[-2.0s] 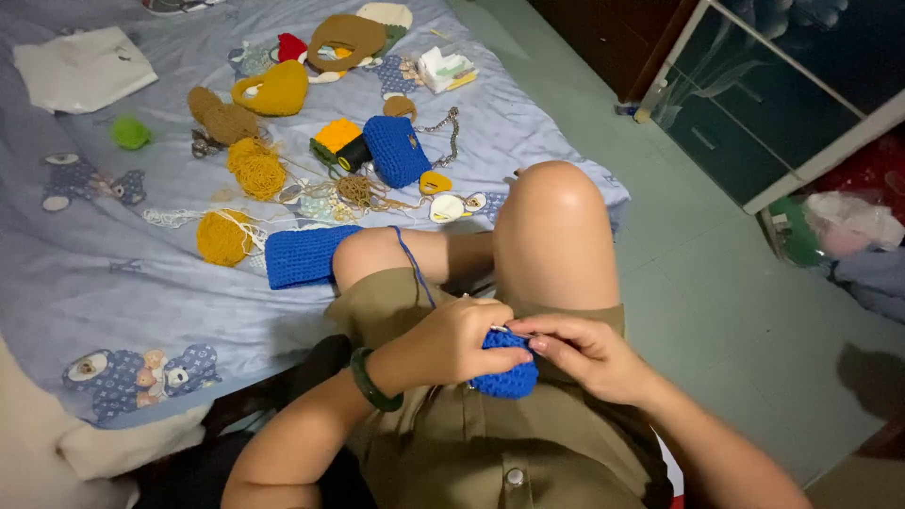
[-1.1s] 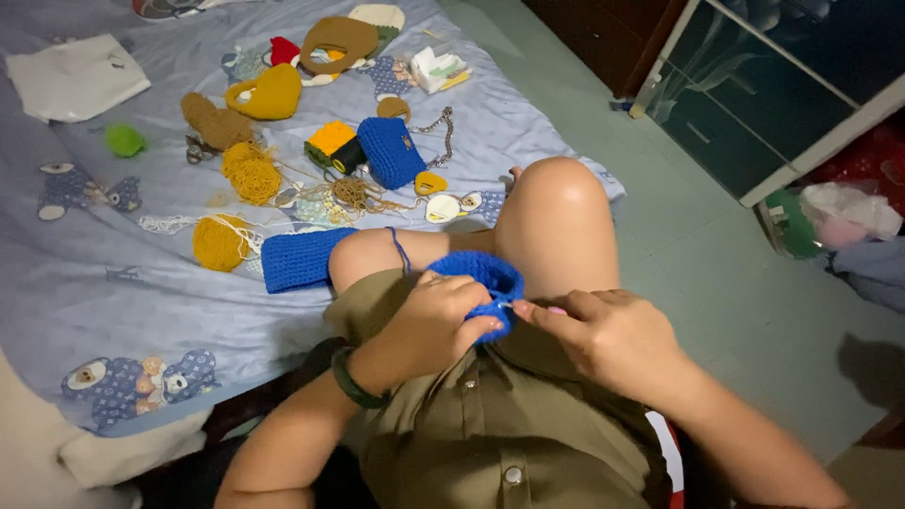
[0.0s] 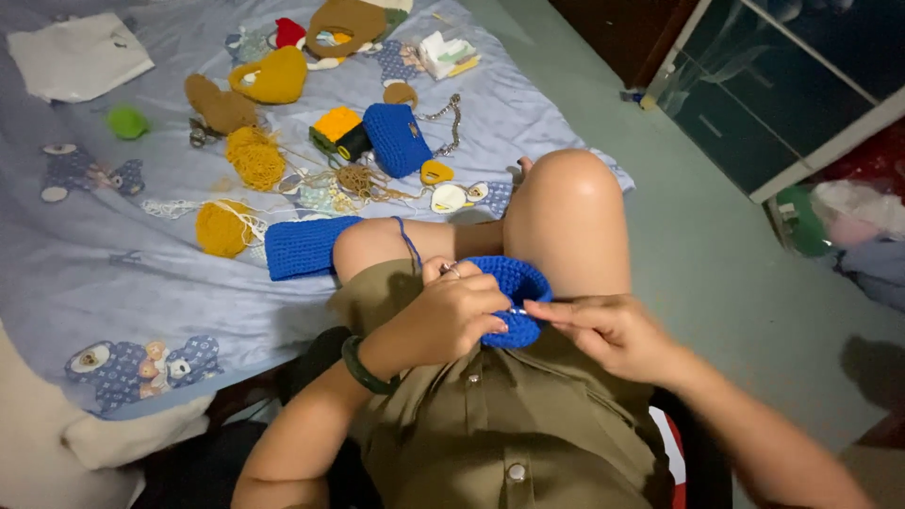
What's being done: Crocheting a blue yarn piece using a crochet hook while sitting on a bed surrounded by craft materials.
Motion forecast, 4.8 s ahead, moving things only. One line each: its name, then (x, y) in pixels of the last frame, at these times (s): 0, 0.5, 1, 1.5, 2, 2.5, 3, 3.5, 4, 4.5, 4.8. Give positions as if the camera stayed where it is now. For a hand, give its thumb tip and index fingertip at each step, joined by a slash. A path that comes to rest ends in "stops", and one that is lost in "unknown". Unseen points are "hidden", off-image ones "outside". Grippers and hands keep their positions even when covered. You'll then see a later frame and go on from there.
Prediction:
round blue crochet piece: (509, 300) (504, 285) (507, 284) (491, 334) (493, 352) (507, 362) (491, 341) (490, 257) (502, 302) (509, 303) (504, 287)
pink-handled crochet hook: (546, 317) (543, 315) (542, 298) (550, 314) (569, 336) (531, 328) (539, 336) (533, 285) (558, 326) (542, 308) (546, 314)
left hand: (507, 323)/(496, 319) (512, 319)/(507, 299) (546, 309)/(525, 269) (510, 335)/(494, 312) (508, 354)/(498, 332) (522, 349)/(487, 334) (495, 357)/(484, 339) (531, 304)/(511, 287) (506, 341)/(497, 331) (512, 327)/(495, 322) (514, 320)/(512, 290)
right hand: (565, 327)/(535, 311) (553, 326)/(527, 302) (555, 307)/(541, 281) (568, 322)/(550, 311) (581, 330)/(552, 334) (542, 327)/(519, 313) (567, 337)/(528, 331) (544, 301)/(526, 295) (574, 328)/(537, 321) (554, 314)/(529, 293) (568, 326)/(541, 304)

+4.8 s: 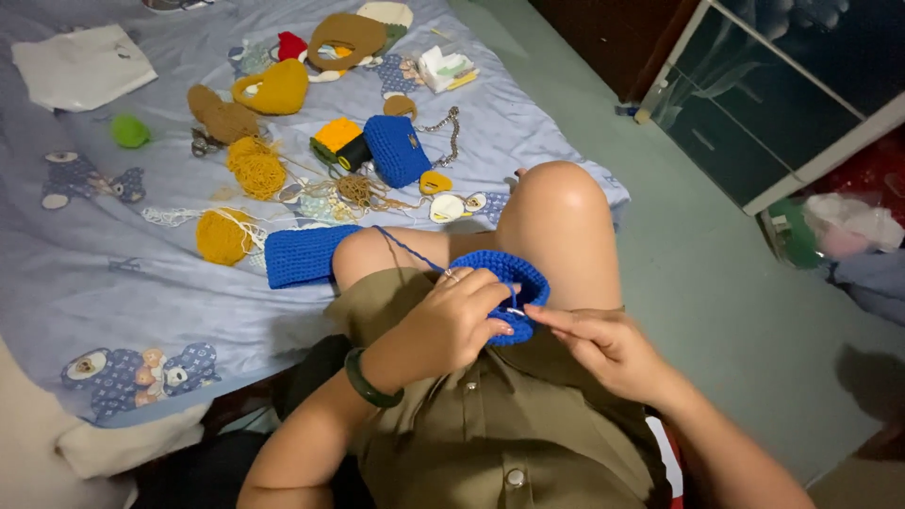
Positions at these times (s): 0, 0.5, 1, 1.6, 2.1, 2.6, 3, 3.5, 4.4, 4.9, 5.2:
round blue crochet piece: (503, 294) (502, 291) (486, 343) (493, 353) (500, 359) (485, 313) (492, 268) (508, 324) (509, 344) (514, 327) (499, 333)
pink-handled crochet hook: (544, 321) (534, 306) (547, 324) (553, 338) (535, 338) (543, 325) (532, 292) (562, 342) (540, 340) (539, 320) (547, 319)
left hand: (513, 326)/(512, 297) (544, 319)/(519, 276) (498, 349)/(487, 326) (508, 347)/(486, 337) (491, 369)/(479, 342) (495, 344)/(487, 324) (530, 312)/(509, 293) (506, 360)/(502, 350) (514, 352)/(507, 325) (546, 340)/(524, 287) (517, 332)/(506, 311)
right hand: (566, 333)/(539, 311) (546, 318)/(529, 288) (571, 328)/(546, 321) (565, 337)/(538, 324) (546, 340)/(513, 327) (559, 334)/(520, 325) (541, 306)/(518, 291) (581, 339)/(544, 336) (569, 351)/(536, 331) (548, 334)/(533, 299) (560, 326)/(543, 316)

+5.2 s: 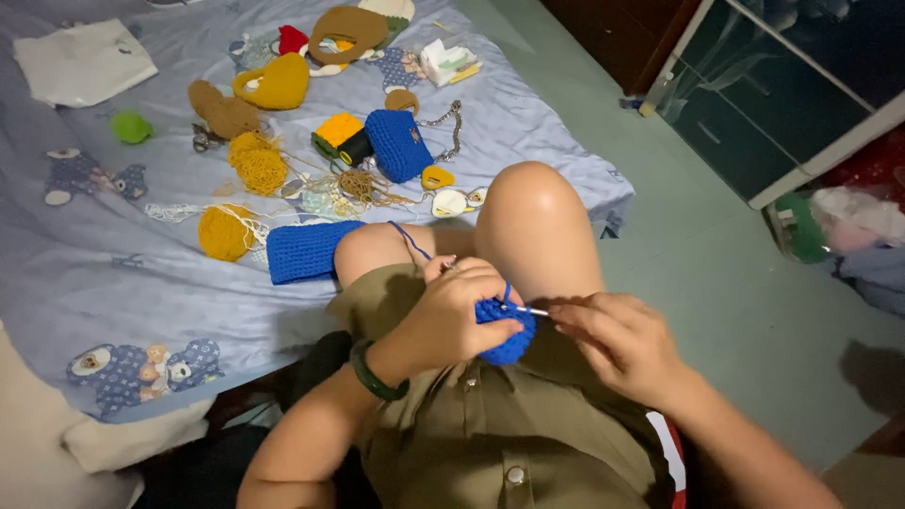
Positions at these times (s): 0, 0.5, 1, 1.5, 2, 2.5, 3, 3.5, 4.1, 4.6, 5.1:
round blue crochet piece: (502, 329) (489, 356) (517, 354) (504, 360) (488, 305) (512, 298) (508, 339) (507, 314) (506, 309) (507, 298) (497, 321)
pink-handled crochet hook: (552, 315) (565, 333) (548, 330) (546, 336) (555, 319) (558, 300) (557, 335) (559, 322) (537, 311) (543, 304) (550, 309)
left hand: (520, 328)/(510, 307) (510, 346)/(495, 334) (528, 342)/(497, 330) (496, 368)/(485, 343) (506, 333)/(494, 313) (522, 313)/(509, 301) (508, 346)/(504, 341) (510, 327)/(501, 329) (498, 320)/(487, 307) (542, 310)/(516, 259) (512, 322)/(495, 300)
right hand: (564, 323)/(547, 312) (595, 332)/(567, 333) (554, 333)/(524, 315) (561, 343)/(531, 327) (570, 325)/(544, 323) (570, 308)/(543, 300) (582, 338)/(539, 328) (587, 325)/(549, 318) (550, 324)/(529, 303) (550, 307)/(539, 281) (553, 316)/(545, 306)

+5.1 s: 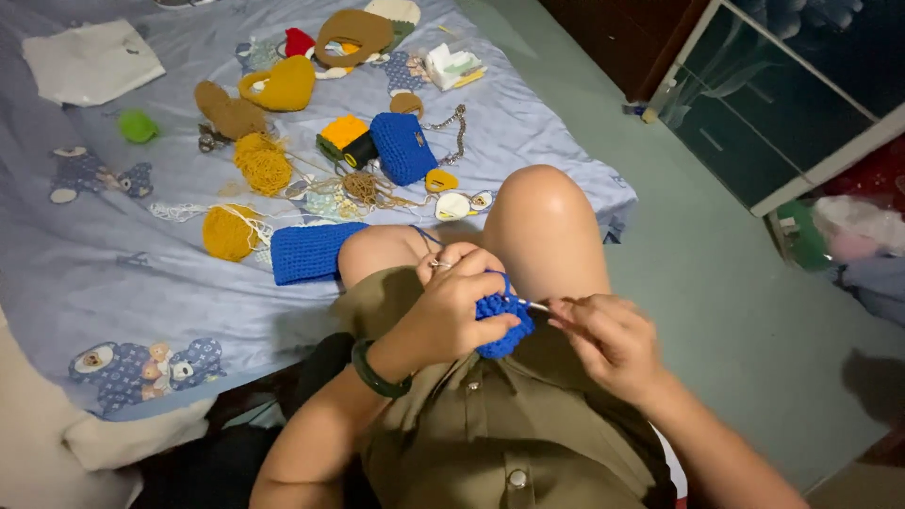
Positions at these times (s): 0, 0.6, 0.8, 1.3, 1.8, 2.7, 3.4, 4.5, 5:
round blue crochet piece: (501, 322) (504, 347) (512, 347) (508, 360) (489, 335) (505, 290) (498, 294) (513, 302) (498, 322)
pink-handled crochet hook: (554, 311) (584, 339) (553, 328) (556, 336) (543, 333) (555, 304) (547, 320) (541, 316) (554, 314)
left hand: (516, 323)/(499, 301) (516, 348)/(508, 324) (522, 337)/(502, 324) (502, 362)/(499, 342) (495, 349)/(483, 333) (526, 318)/(511, 302) (515, 325)/(503, 319) (538, 331)/(520, 268) (508, 332)/(486, 317)
right hand: (557, 318)/(550, 308) (596, 336)/(581, 343) (565, 335)/(539, 307) (566, 337)/(536, 316) (560, 339)/(528, 337) (564, 306)/(549, 307) (558, 324)/(534, 307) (547, 324)/(539, 296) (569, 323)/(549, 316)

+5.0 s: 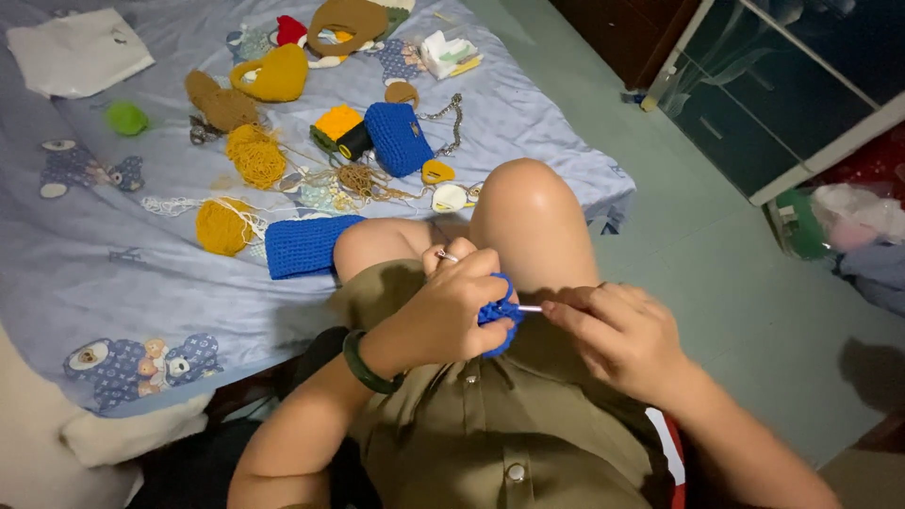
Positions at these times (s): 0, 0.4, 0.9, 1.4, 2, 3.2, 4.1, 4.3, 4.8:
round blue crochet piece: (496, 317) (484, 350) (507, 361) (464, 294) (455, 293) (361, 239) (368, 231) (368, 229) (360, 230)
pink-handled crochet hook: (553, 310) (560, 330) (547, 313) (463, 214) (475, 226) (366, 210) (385, 218) (385, 219) (372, 214)
left hand: (507, 328)/(484, 313) (484, 347)/(482, 330) (516, 339)/(483, 334) (422, 253)/(438, 276) (443, 267)/(426, 281) (354, 239)/(346, 258) (377, 246)/(363, 257) (382, 251)/(367, 261) (372, 247)/(361, 256)
right hand: (569, 318)/(548, 311) (576, 330)/(556, 332) (557, 309)/(542, 311) (587, 253)/(575, 241) (460, 259)/(473, 276) (416, 268)/(416, 257) (427, 302)/(427, 281) (430, 301)/(428, 278) (437, 311)/(431, 285)

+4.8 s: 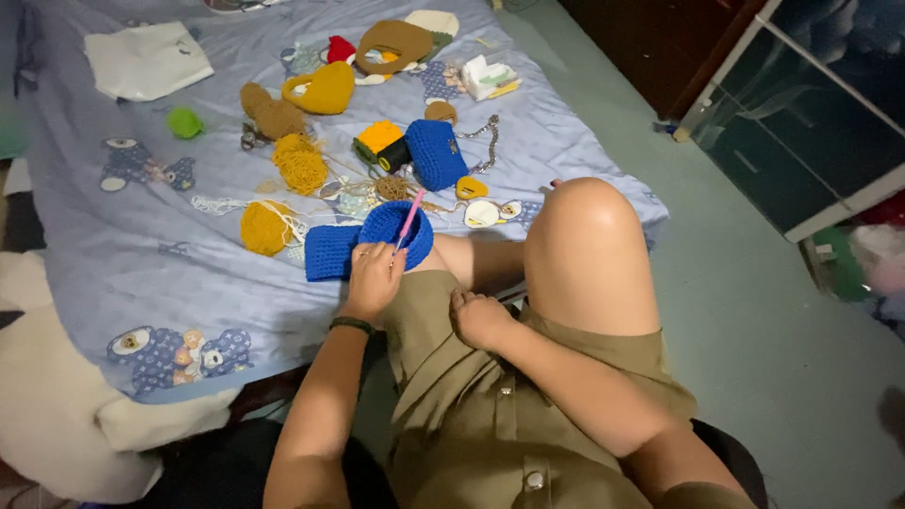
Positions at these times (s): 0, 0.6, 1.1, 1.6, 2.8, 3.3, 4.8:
round blue crochet piece: (396, 235) (394, 233) (394, 232) (394, 233) (394, 235) (477, 336) (508, 351)
pink-handled crochet hook: (409, 221) (406, 219) (405, 217) (404, 217) (403, 217) (495, 293) (551, 334)
left hand: (406, 252)/(395, 260) (406, 251)/(393, 259) (406, 250)/(391, 261) (406, 251)/(392, 260) (397, 243)/(391, 255) (477, 293)/(470, 313) (507, 355)/(517, 325)
right hand: (464, 319)/(459, 294) (467, 324)/(467, 306) (467, 325)/(465, 301) (470, 326)/(463, 303) (470, 330)/(462, 304) (500, 316)/(495, 276) (564, 346)/(540, 317)

